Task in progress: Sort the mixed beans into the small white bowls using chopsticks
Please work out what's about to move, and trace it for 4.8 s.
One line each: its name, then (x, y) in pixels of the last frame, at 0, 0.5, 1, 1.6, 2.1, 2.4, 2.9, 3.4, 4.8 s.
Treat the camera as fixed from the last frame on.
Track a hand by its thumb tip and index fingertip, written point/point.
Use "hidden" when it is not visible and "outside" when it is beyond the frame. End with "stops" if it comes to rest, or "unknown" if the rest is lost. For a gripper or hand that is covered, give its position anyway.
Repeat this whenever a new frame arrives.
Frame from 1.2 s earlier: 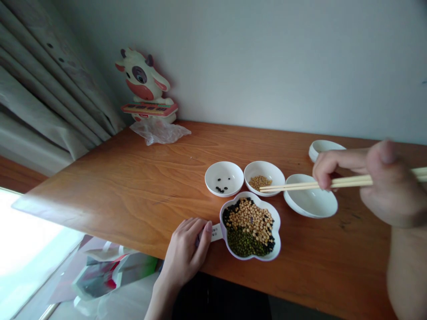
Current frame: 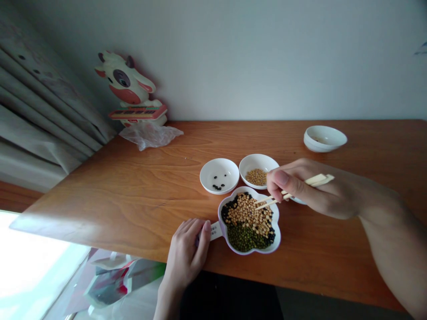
pair of light wooden chopsticks: (295, 191) (292, 190) (288, 193) (289, 194) (312, 184) (336, 156) (288, 191) (285, 191) (299, 190)
right hand: (273, 186)/(284, 205) (277, 177)/(283, 203) (269, 185)/(280, 205) (267, 189)/(280, 206) (298, 171)/(297, 199) (351, 122)/(309, 167) (272, 178)/(280, 202) (270, 179)/(279, 203) (290, 177)/(291, 204)

